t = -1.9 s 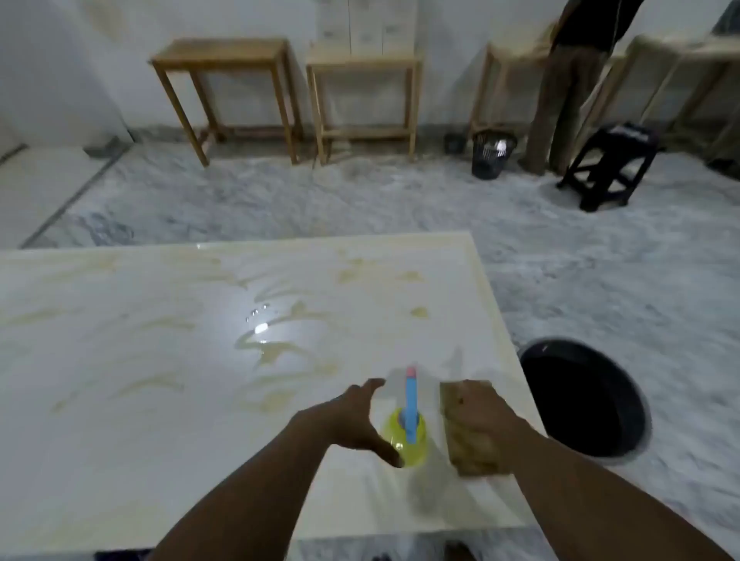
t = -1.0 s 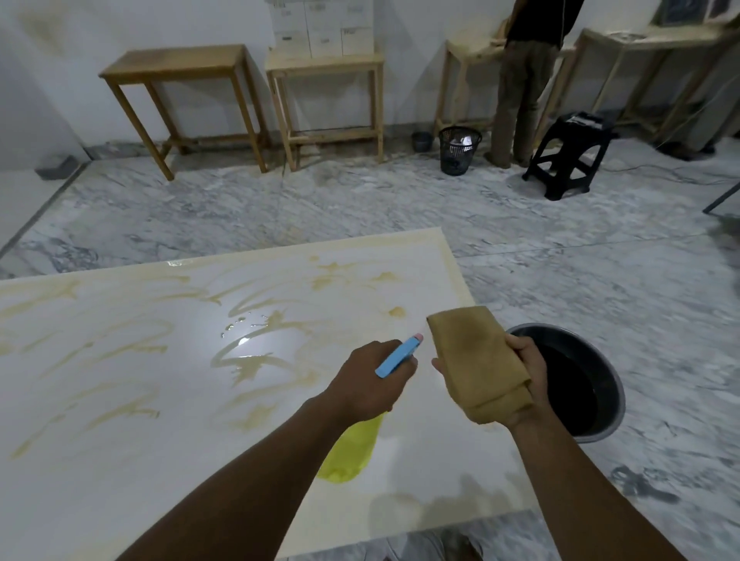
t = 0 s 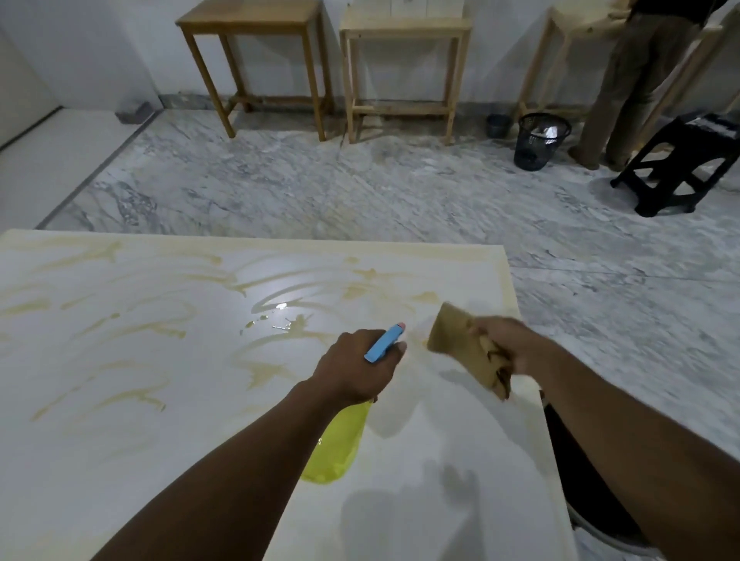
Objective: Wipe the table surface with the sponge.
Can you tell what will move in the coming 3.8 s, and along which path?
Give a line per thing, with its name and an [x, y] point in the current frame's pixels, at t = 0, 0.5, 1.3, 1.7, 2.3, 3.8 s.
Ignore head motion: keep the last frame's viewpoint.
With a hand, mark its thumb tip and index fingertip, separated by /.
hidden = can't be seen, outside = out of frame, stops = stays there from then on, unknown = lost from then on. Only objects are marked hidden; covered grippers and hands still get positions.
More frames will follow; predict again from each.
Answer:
yellow spray bottle with blue nozzle: [349, 416] [361, 363] [342, 452] [347, 420] [377, 392] [295, 368]
folded brown sponge cloth: [468, 348] [447, 285] [423, 437] [473, 324] [464, 336] [408, 271]
left hand: [401, 339]/[385, 360] [399, 301]/[385, 322] [388, 373]/[370, 396] [386, 344]/[371, 370] [407, 328]/[396, 348] [322, 308]/[311, 329]
right hand: [473, 334]/[476, 341] [441, 292]/[430, 277] [415, 459]/[394, 430] [474, 315]/[462, 311] [465, 361]/[446, 329] [400, 285]/[393, 271]

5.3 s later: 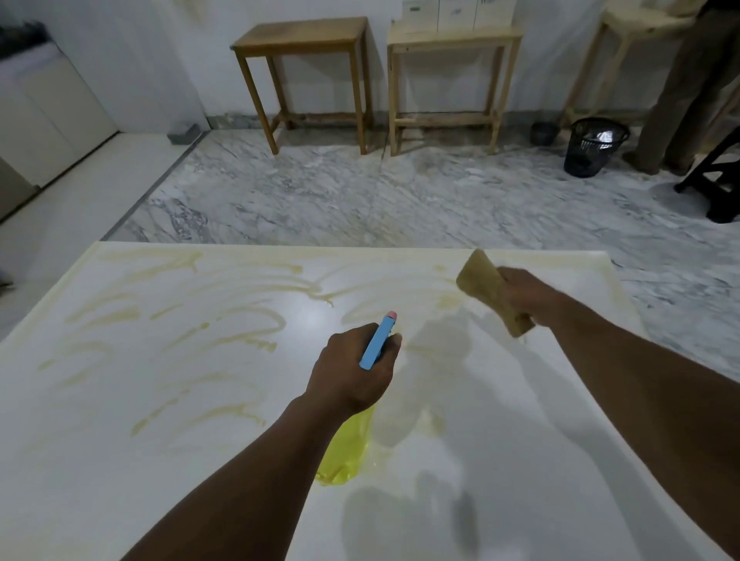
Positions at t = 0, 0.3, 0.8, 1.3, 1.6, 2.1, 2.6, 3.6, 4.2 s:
yellow spray bottle with blue nozzle: [353, 416] [364, 357] [359, 367] [308, 506] outside outside [323, 375] [270, 482] outside
folded brown sponge cloth: [494, 293] [454, 278] [460, 293] [446, 440] outside [436, 484] [433, 235] [399, 410] [350, 522]
left hand: [396, 333]/[386, 347] [397, 287]/[389, 303] [388, 302]/[379, 315] [348, 412]/[335, 439] outside [307, 500]/[285, 538] [354, 298]/[347, 314] [313, 392]/[296, 421] [228, 476]/[231, 485]
right hand: [471, 292]/[480, 289] [459, 286]/[449, 269] [453, 308]/[439, 289] [435, 465]/[413, 423] outside/[395, 560] [438, 473]/[437, 465] [442, 240]/[430, 233] [392, 439]/[374, 398] [341, 525]/[338, 523]

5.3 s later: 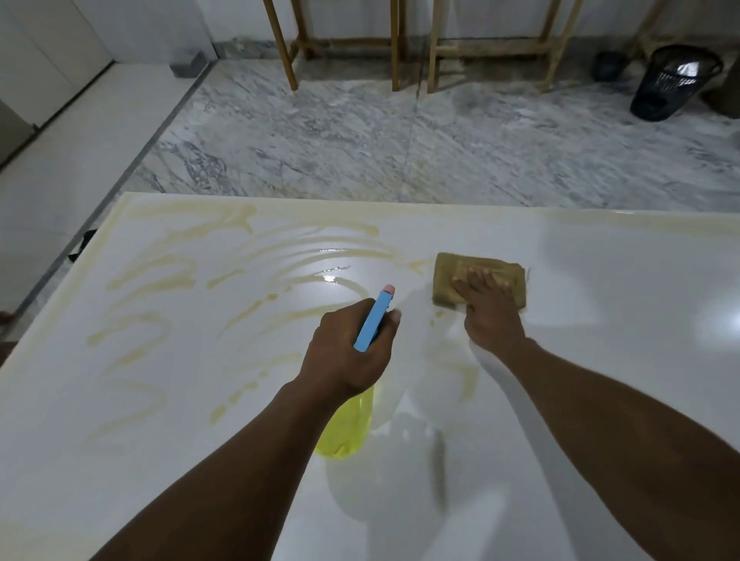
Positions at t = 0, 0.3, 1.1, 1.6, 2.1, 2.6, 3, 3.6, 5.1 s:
yellow spray bottle with blue nozzle: [354, 396] [318, 556] [270, 560] [312, 362] [268, 449] outside outside [210, 353] [25, 507]
folded brown sponge cloth: [479, 282] [465, 406] [462, 437] [427, 227] [408, 315] [349, 549] [344, 473] [359, 216] [282, 393]
left hand: [394, 307]/[378, 335] [376, 444]/[360, 454] [329, 430]/[316, 455] [340, 273]/[330, 301] [304, 349]/[296, 371] outside [186, 462]/[177, 491] [242, 275]/[238, 299] [79, 393]/[75, 425]
right hand: [475, 315]/[456, 290] [458, 452]/[438, 402] [466, 419]/[463, 417] [411, 231]/[403, 206] [401, 347]/[383, 311] outside/[314, 544] [341, 453]/[348, 455] [363, 233]/[356, 213] [274, 367]/[289, 371]

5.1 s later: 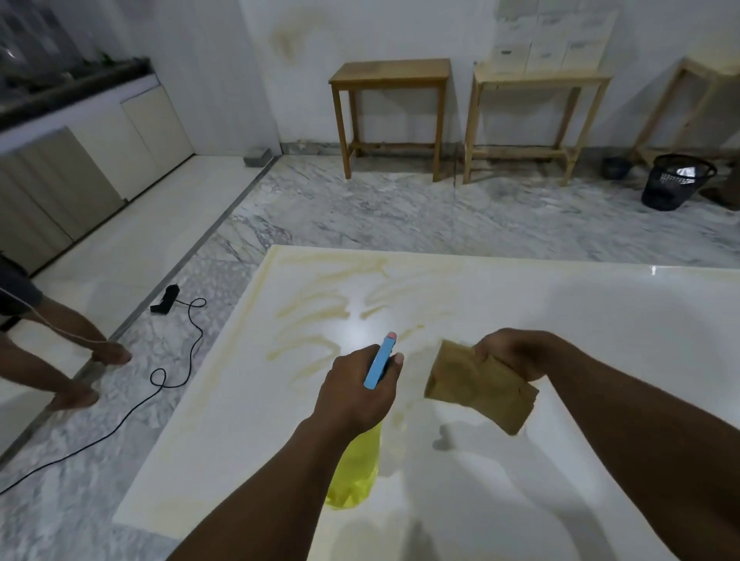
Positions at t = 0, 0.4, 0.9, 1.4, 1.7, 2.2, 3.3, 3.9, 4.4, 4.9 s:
yellow spray bottle with blue nozzle: [361, 437] [367, 330] [364, 353] [314, 544] outside [322, 364] [302, 437] [228, 527] [294, 350] [296, 361]
folded brown sponge cloth: [480, 386] [446, 234] [449, 300] [446, 463] [439, 490] [439, 304] [404, 394] [372, 461] [386, 252] [388, 288]
left hand: [401, 353]/[385, 380] [394, 270]/[385, 292] [390, 296]/[381, 316] [363, 438]/[344, 468] [336, 459]/[324, 483] [354, 297]/[340, 321] [343, 361]/[325, 385] [282, 425]/[264, 457] [323, 289]/[314, 310] [323, 304]/[315, 324]
right hand: [480, 362]/[478, 372] [453, 238]/[447, 239] [446, 316]/[431, 303] [440, 494]/[417, 459] [440, 506]/[419, 489] [441, 303]/[431, 312] [393, 418]/[382, 397] [373, 464]/[376, 470] [377, 252]/[391, 262] [383, 307]/[372, 291]

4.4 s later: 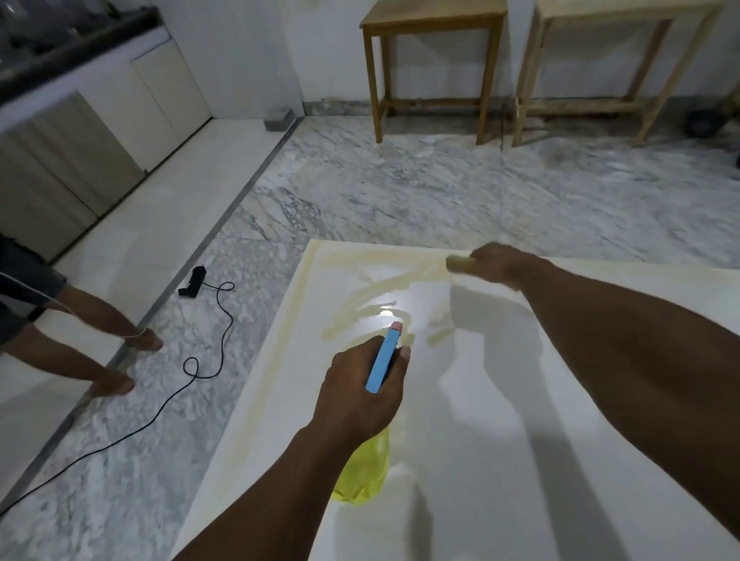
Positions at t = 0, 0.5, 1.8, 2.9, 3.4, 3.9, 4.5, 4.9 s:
yellow spray bottle with blue nozzle: [369, 436] [369, 444] [202, 549] [208, 509] outside [139, 487] [197, 380] [145, 443]
folded brown sponge cloth: [468, 265] [460, 305] [431, 430] [399, 386] outside [339, 429] [377, 280] [353, 358]
left hand: [406, 345]/[390, 368] [402, 360]/[388, 381] [265, 443]/[249, 468] [258, 425]/[252, 440] outside [192, 399]/[183, 422] [236, 320]/[239, 335] [192, 374]/[192, 376]
right hand: [456, 266]/[472, 277] [455, 329]/[438, 306] [417, 409]/[418, 407] [392, 417]/[380, 387] outside [330, 423]/[343, 413] [365, 299]/[360, 276] [342, 381]/[336, 350]

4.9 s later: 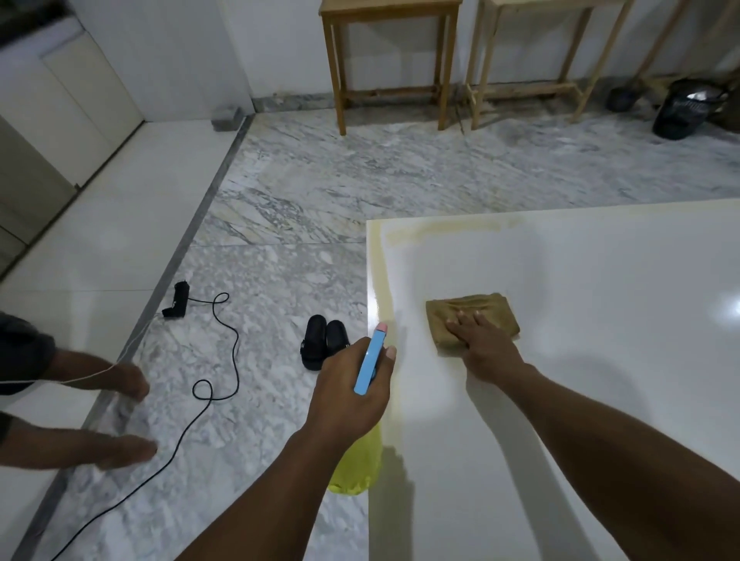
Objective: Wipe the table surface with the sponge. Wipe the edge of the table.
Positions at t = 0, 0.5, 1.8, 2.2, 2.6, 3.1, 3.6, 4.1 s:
yellow spray bottle with blue nozzle: [362, 431] outside [330, 374] [308, 469] outside outside [299, 483] [300, 401]
folded brown sponge cloth: [472, 322] [514, 545] [427, 256] [442, 362] [437, 531] [454, 466] [433, 381] [409, 333]
left hand: [392, 349]/[382, 354] outside [350, 309]/[346, 322] [342, 378]/[332, 403] outside [332, 476]/[308, 495] [381, 404]/[343, 422] [370, 337]/[349, 349]
right hand: [467, 346]/[448, 319] outside/[476, 542] [418, 273]/[405, 257] [432, 390]/[416, 356] [454, 554]/[427, 527] [490, 452]/[447, 438] [470, 332]/[421, 349] [446, 294]/[402, 304]

